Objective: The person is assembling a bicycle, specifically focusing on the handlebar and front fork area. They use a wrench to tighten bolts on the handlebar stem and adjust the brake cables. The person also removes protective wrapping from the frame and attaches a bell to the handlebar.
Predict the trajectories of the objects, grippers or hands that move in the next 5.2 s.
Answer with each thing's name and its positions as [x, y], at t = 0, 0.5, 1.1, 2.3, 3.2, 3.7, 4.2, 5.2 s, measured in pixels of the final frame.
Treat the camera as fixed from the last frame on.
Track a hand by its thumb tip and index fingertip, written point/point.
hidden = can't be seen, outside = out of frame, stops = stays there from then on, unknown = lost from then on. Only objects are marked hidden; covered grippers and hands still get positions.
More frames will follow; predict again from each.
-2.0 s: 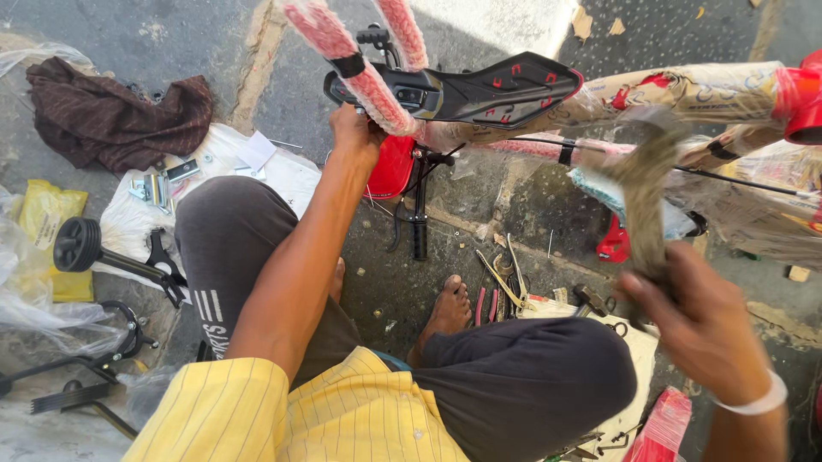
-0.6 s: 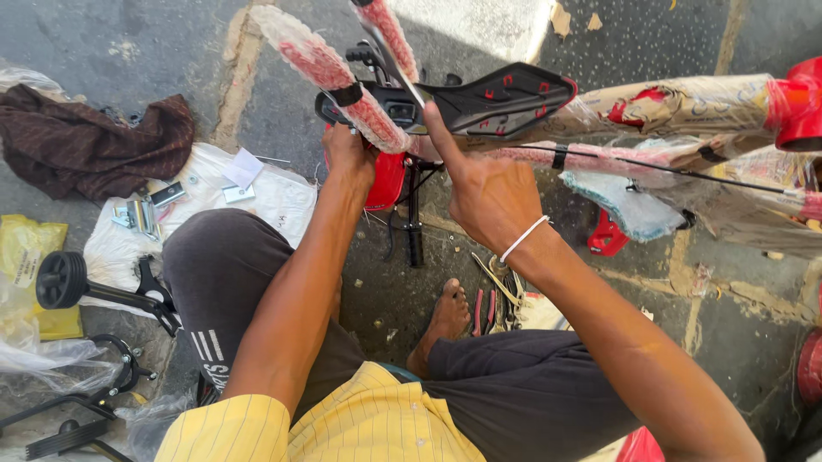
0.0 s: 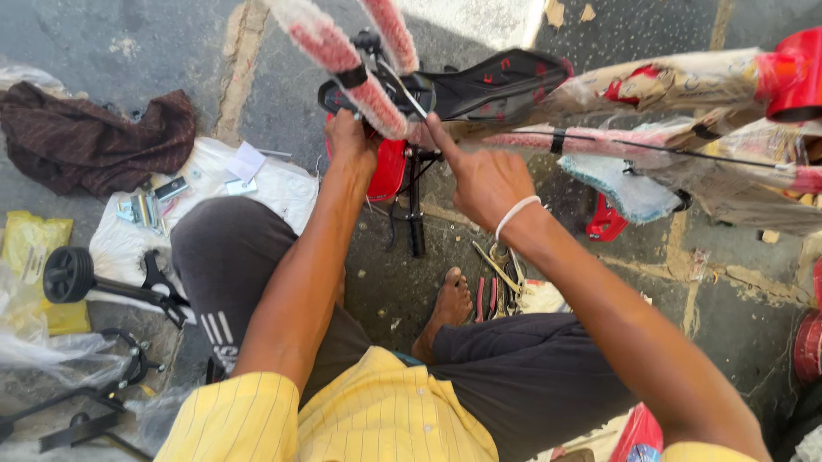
flat steel wrench: [406, 94] [399, 56] hidden hidden hidden hidden hidden hidden
wrapped red bicycle frame with basket: [533, 113] [533, 113] [533, 113] [533, 113] [533, 113] [494, 85] [530, 84] [526, 130]
left hand: [356, 97]/[363, 94] [360, 98]/[369, 91] [256, 101]/[272, 110] [175, 254]/[161, 247] [436, 203]/[432, 191] outside/[327, 0] [357, 15]/[345, 28] [328, 62]/[310, 103]
right hand: [465, 174]/[430, 101] [461, 173]/[432, 100] [561, 330]/[570, 340] [467, 261]/[470, 239] [474, 254]/[480, 234] [490, 274]/[494, 256] [658, 142]/[694, 96] [665, 181]/[672, 139]

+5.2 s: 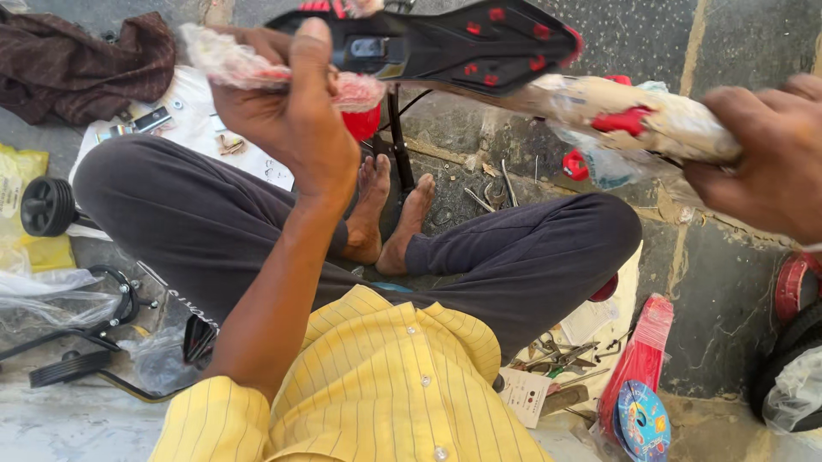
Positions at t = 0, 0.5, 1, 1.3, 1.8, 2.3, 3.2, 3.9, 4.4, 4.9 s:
wrapped red bicycle frame with basket: [539, 98] [492, 144] [471, 197] [467, 206] [455, 180] stops
left hand: [310, 23]/[290, 75] [325, 169]/[277, 182] [299, 297]/[297, 279] [245, 360]/[242, 333] [119, 325]/[99, 307] [187, 131]/[179, 144] [241, 171]/[215, 157] [221, 164]/[217, 167] [206, 126]/[220, 157] [190, 129]/[213, 161]
right hand: [695, 161]/[710, 114] [651, 296]/[675, 248] [618, 386]/[641, 316] [610, 247]/[611, 217] [488, 129]/[489, 129] [421, 152]/[416, 155] [432, 139]/[426, 145] [461, 53]/[464, 64] [442, 77]/[448, 80] [441, 28]/[441, 27]

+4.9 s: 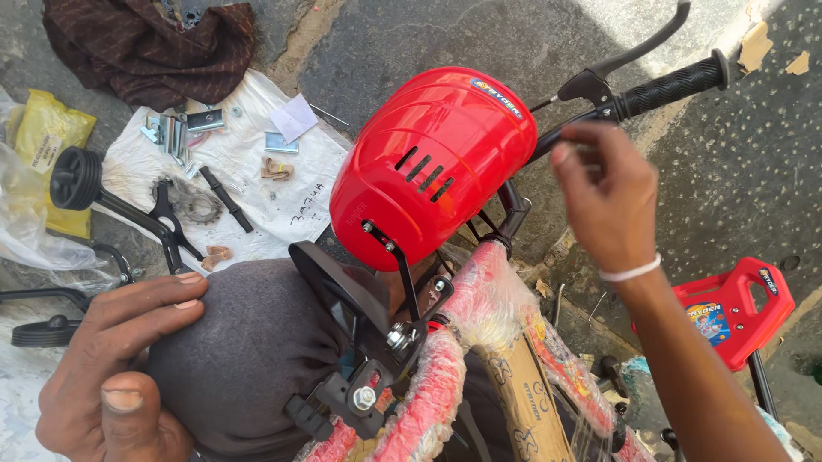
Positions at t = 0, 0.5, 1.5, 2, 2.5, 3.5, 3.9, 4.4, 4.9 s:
black brake cable with steel wire end: hidden hidden [511, 104] [551, 80] [563, 63] [597, 51] [605, 47] [537, 52] [546, 54]
left hand: [124, 366]/[187, 319] [113, 328]/[137, 297] [327, 175]/[319, 161] [539, 82]/[521, 93] [558, 56]/[550, 55] [684, 57]/[702, 41] [652, 54]/[656, 32] [610, 75]/[619, 53] [581, 74]/[581, 49]
right hand: [563, 144]/[564, 138] [484, 63]/[470, 111] [533, 115]/[524, 105] [565, 93]/[568, 82] [580, 69]/[569, 80] [568, 94]/[576, 91] [548, 101]/[555, 108] [547, 101]/[547, 100] [558, 101]/[556, 99]

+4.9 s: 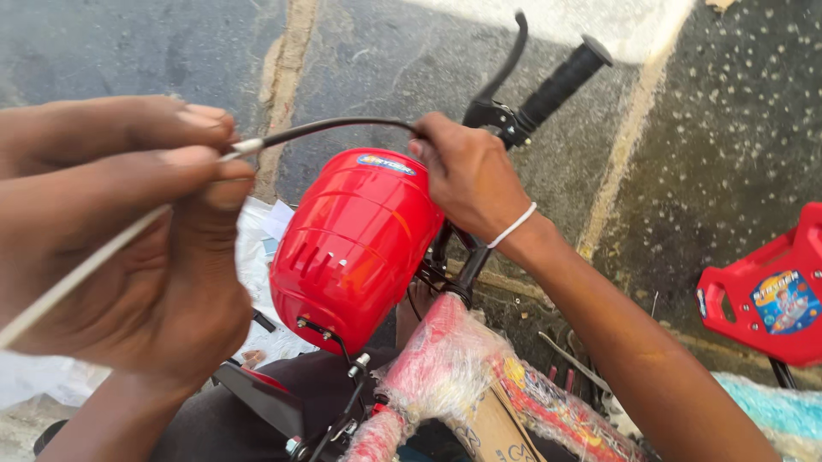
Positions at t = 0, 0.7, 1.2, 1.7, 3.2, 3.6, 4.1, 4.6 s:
black brake cable with steel wire end: [327, 123] [310, 134] [383, 397] [523, 179] [401, 211] [385, 222] [378, 222] [372, 221]
left hand: [236, 185]/[183, 180] [208, 165]/[150, 163] [426, 346]/[424, 338] [320, 380]/[344, 362] outside outside/[276, 459] outside/[266, 445] outside/[265, 461]
right hand: [414, 140]/[418, 136] [435, 135]/[418, 106] [432, 407]/[359, 425] [512, 325]/[484, 297] [409, 347]/[373, 342] [406, 342]/[367, 336] [400, 338]/[361, 338] [395, 339]/[360, 339]

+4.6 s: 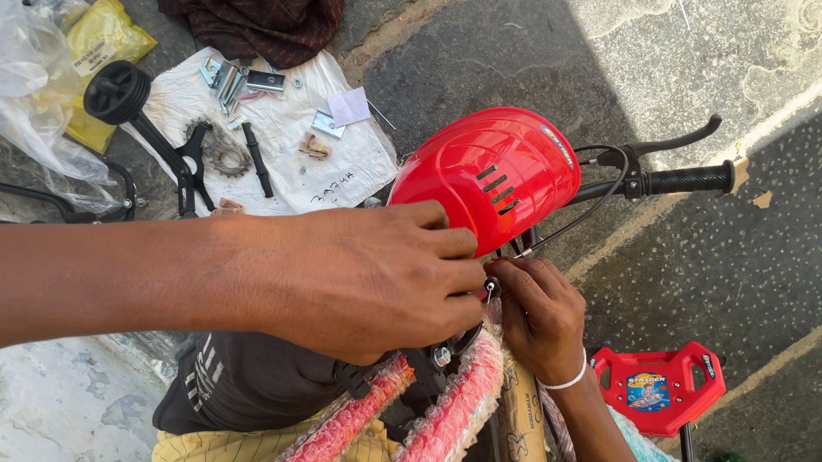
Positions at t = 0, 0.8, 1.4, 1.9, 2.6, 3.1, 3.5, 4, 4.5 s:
black brake cable with steel wire end: [598, 203] [596, 198] [591, 190] stops
left hand: [397, 330]/[442, 301] [419, 321]/[449, 306] [434, 324]/[488, 321] [435, 322]/[469, 323] [436, 322]/[473, 318] [407, 324]/[466, 304] [412, 330]/[469, 304] [421, 324]/[467, 303] [441, 330]/[478, 325]

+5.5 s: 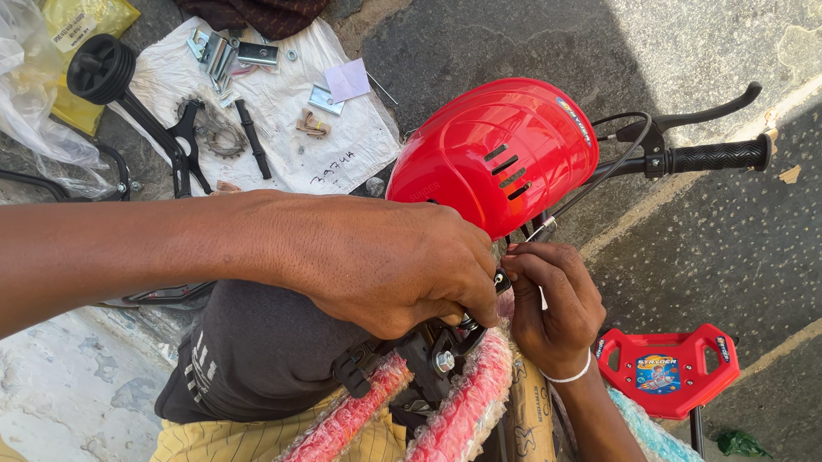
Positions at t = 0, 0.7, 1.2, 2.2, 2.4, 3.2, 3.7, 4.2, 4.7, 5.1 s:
black brake cable with steel wire end: [606, 175] [601, 175] [633, 202] [658, 203] [664, 203] [650, 229] [665, 224] [661, 226] [662, 221] [615, 201]
left hand: [446, 336]/[484, 331] [443, 330]/[466, 306] [436, 322]/[473, 340] [510, 375]/[530, 335] [542, 375]/[553, 333] [488, 348]/[502, 326] [452, 359]/[492, 350] [443, 362]/[485, 358] [445, 338]/[493, 348] [469, 270]/[477, 258]
right hand: [511, 259]/[516, 259] [509, 266]/[533, 262] [539, 267]/[547, 241] [575, 254]/[583, 222] [579, 249]/[594, 215] [577, 286]/[585, 257] [506, 280]/[497, 283] [481, 286]/[492, 285] [536, 305]/[522, 287] [521, 310]/[490, 278]

